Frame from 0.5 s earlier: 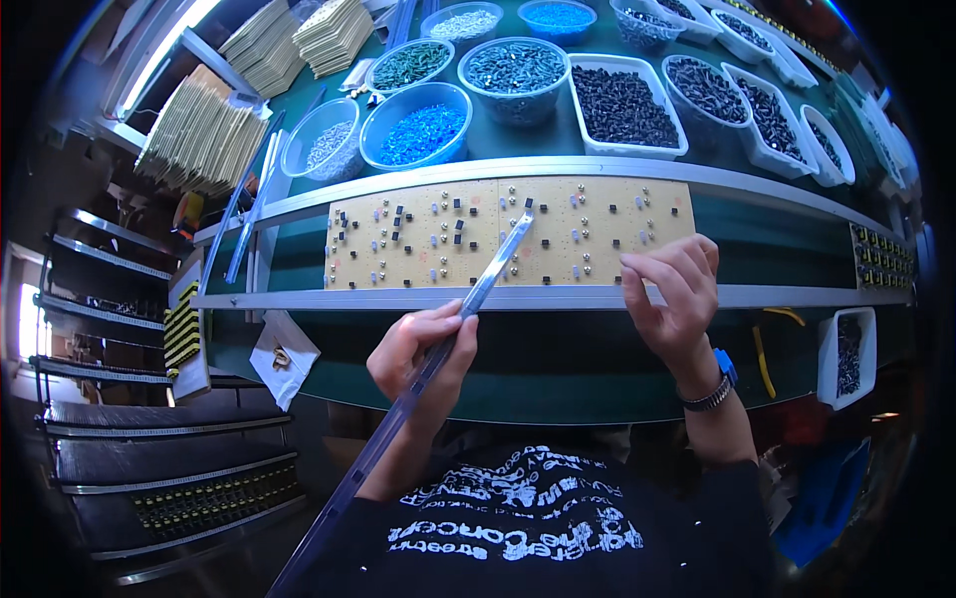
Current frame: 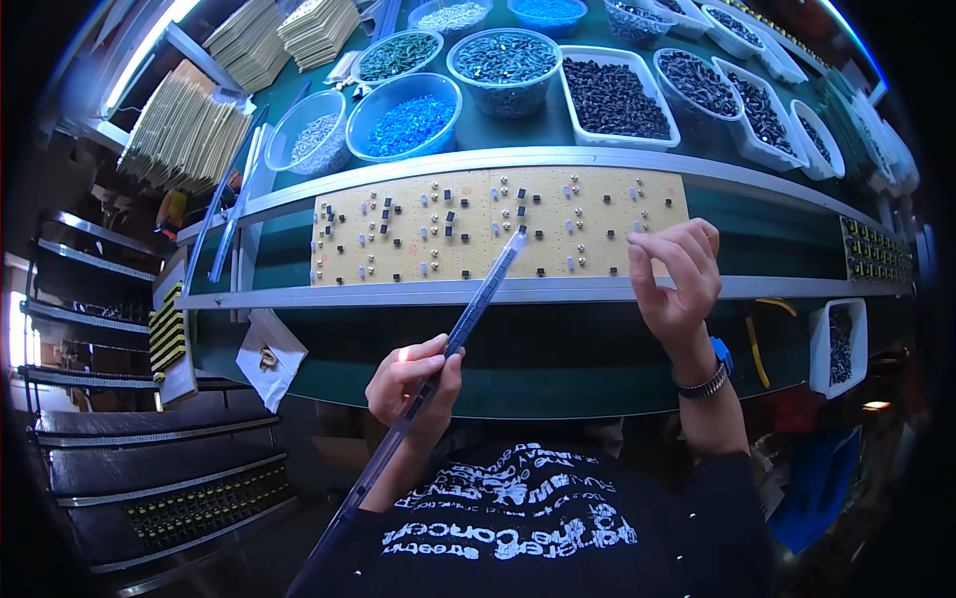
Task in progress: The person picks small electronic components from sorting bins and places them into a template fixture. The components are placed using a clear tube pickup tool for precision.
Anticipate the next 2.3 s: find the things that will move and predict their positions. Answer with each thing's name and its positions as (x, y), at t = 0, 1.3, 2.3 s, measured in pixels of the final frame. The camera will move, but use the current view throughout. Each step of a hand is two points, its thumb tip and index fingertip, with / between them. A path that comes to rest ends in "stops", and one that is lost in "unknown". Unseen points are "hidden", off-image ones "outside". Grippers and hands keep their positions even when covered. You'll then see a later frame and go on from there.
long clear plastic component tube: (411, 411) (463, 390) (515, 386)
left hand: (465, 351)/(447, 351) (544, 318)/(529, 315) (580, 330)/(571, 326)

